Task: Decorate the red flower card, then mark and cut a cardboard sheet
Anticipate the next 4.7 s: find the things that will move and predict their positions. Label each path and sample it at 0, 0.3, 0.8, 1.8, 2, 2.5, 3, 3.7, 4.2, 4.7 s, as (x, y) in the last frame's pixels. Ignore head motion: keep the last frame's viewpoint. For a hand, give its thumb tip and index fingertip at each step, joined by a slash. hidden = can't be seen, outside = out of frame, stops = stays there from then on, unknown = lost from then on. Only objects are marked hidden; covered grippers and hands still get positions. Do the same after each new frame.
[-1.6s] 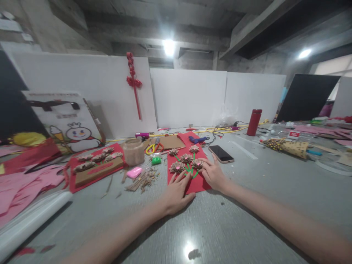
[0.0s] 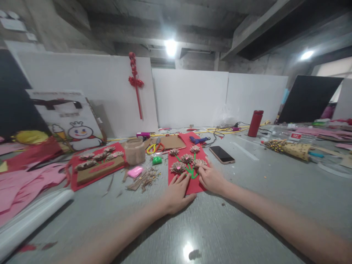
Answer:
right hand: (198, 176)/(196, 174) (200, 174)/(197, 173) (200, 176)/(197, 178) (199, 181)/(196, 182) (199, 180)/(195, 182) (197, 182)/(194, 182) (199, 181)/(194, 182) (202, 172)/(195, 168) (205, 168)/(201, 170) (200, 173)/(196, 167)

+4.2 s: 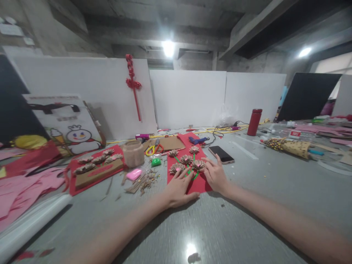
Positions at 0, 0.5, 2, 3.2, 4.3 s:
left hand: (201, 196)/(197, 172) (203, 197)/(199, 174) (203, 198)/(199, 174) (187, 182)/(191, 178) (195, 189)/(194, 173)
right hand: (205, 169)/(200, 171) (200, 174)/(195, 168) (198, 178)/(197, 174) (200, 177)/(196, 180) (202, 172)/(196, 169)

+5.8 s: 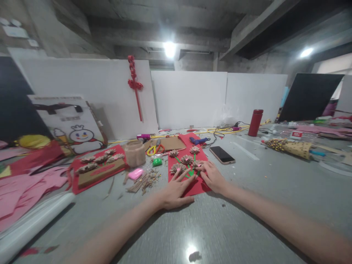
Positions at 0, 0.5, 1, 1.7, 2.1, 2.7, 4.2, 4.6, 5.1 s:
right hand: (202, 172)/(197, 170) (202, 172)/(197, 169) (202, 172)/(197, 171) (202, 172)/(197, 170) (201, 173)/(197, 174) (201, 173)/(199, 177) (201, 173)/(199, 175) (202, 171)/(197, 171) (200, 174)/(197, 177)

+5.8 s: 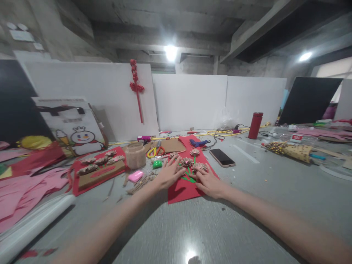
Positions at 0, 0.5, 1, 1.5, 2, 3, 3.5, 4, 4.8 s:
left hand: (185, 172)/(183, 158) (176, 165)/(181, 162) (174, 167)/(179, 162) (176, 165)/(179, 159) (174, 167)/(179, 162) (176, 164)/(180, 161) stops
right hand: (196, 185)/(189, 177) (195, 186)/(191, 181) (195, 186)/(189, 178) (195, 184)/(190, 174) (201, 156)/(195, 159) (200, 159)/(194, 161) stops

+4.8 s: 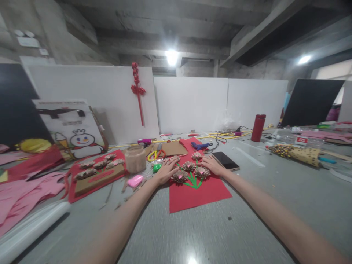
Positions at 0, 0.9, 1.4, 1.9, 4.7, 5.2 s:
blue glue gun: (200, 147) (200, 147) (200, 147) (200, 147) (214, 141) (217, 141)
small red paper piece: (189, 144) (189, 144) (189, 144) (189, 144) (208, 139) (209, 138)
left hand: (179, 169)/(181, 162) (160, 146)/(161, 146) (147, 141)/(153, 136) (153, 135)/(155, 133) (173, 149)/(173, 152) (162, 154)/(163, 158)
right hand: (202, 165)/(197, 166) (209, 144)/(205, 144) (153, 158)/(159, 150) (147, 159)/(145, 169) (216, 141)/(217, 137) unknown

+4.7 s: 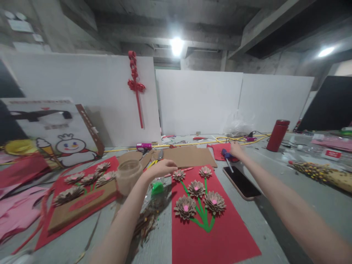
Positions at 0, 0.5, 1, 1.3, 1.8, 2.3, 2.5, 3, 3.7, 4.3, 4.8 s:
brown cardboard sheet: (188, 157) (187, 155) (186, 153) (186, 150) (194, 130) (204, 152) (217, 184) outside outside stops
blue glue gun: (228, 155) (234, 158) stops
yellow and red scissors: (156, 159) (162, 162) (160, 162) (158, 163) (160, 160) (156, 169) (154, 176) stops
pink pen: (186, 169) (186, 169) (186, 169) (186, 169) (186, 169) (186, 169) (186, 169) (186, 169) (186, 169) (186, 169) (176, 173)
left hand: (178, 169)/(178, 170) (164, 174)/(165, 177) unknown

